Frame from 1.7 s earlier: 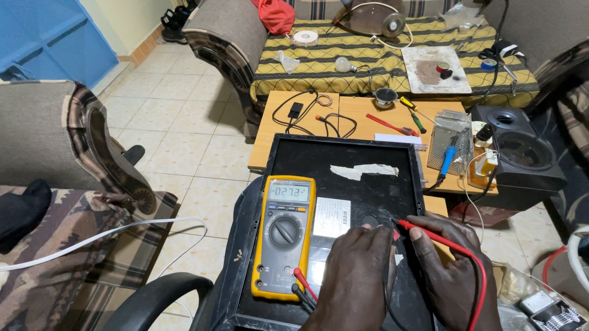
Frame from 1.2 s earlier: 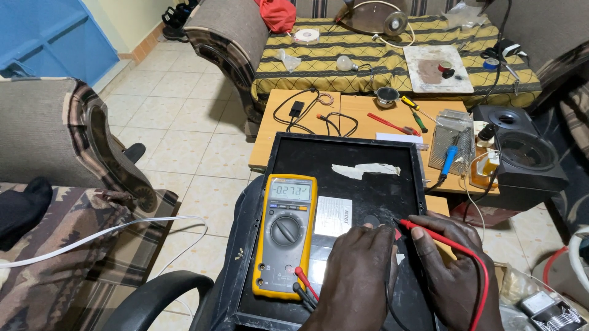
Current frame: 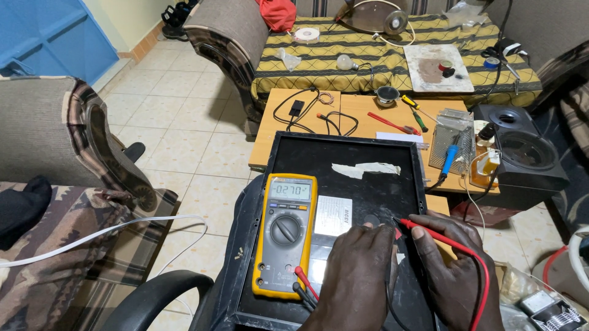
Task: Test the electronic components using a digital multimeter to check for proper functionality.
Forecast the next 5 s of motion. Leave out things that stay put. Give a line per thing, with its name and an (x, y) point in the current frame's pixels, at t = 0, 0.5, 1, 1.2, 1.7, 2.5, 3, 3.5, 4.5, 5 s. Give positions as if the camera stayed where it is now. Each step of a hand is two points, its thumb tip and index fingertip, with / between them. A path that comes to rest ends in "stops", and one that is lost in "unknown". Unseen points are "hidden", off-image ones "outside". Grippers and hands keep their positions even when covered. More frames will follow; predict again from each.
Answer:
left hand: (399, 250)/(394, 225) (398, 250)/(397, 233) (398, 255)/(395, 228) (398, 250)/(396, 231) (398, 250)/(394, 226) (400, 251)/(395, 226) (399, 250)/(395, 226) (400, 250)/(395, 227) (399, 249)/(395, 227) (399, 249)/(398, 240)

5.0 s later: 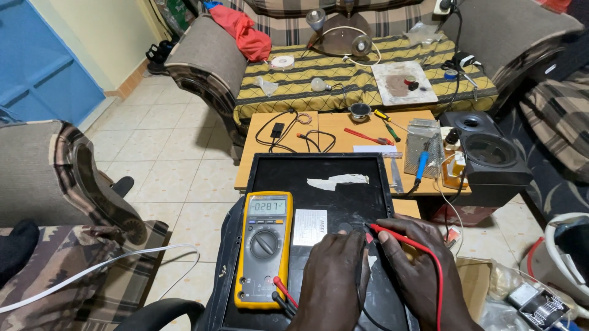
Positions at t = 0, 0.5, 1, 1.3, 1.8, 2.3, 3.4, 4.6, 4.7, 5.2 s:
red multimeter test probe: (389, 234) (389, 233) (400, 235) (425, 247) (414, 252) stops
right hand: (383, 236)/(377, 225) (384, 237)/(377, 225) (393, 236)/(386, 220) (403, 242)/(403, 226) (399, 245)/(398, 229) stops

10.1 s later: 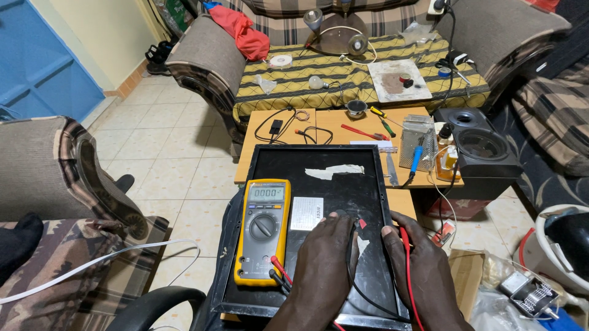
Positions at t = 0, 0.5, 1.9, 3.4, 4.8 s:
red multimeter test probe: (403, 235) (403, 236) (403, 237) (385, 225) (379, 226)
right hand: (388, 228)/(385, 216) (388, 228)/(386, 215) (387, 228)/(386, 215) (386, 229)/(376, 213) (378, 230)/(370, 220)

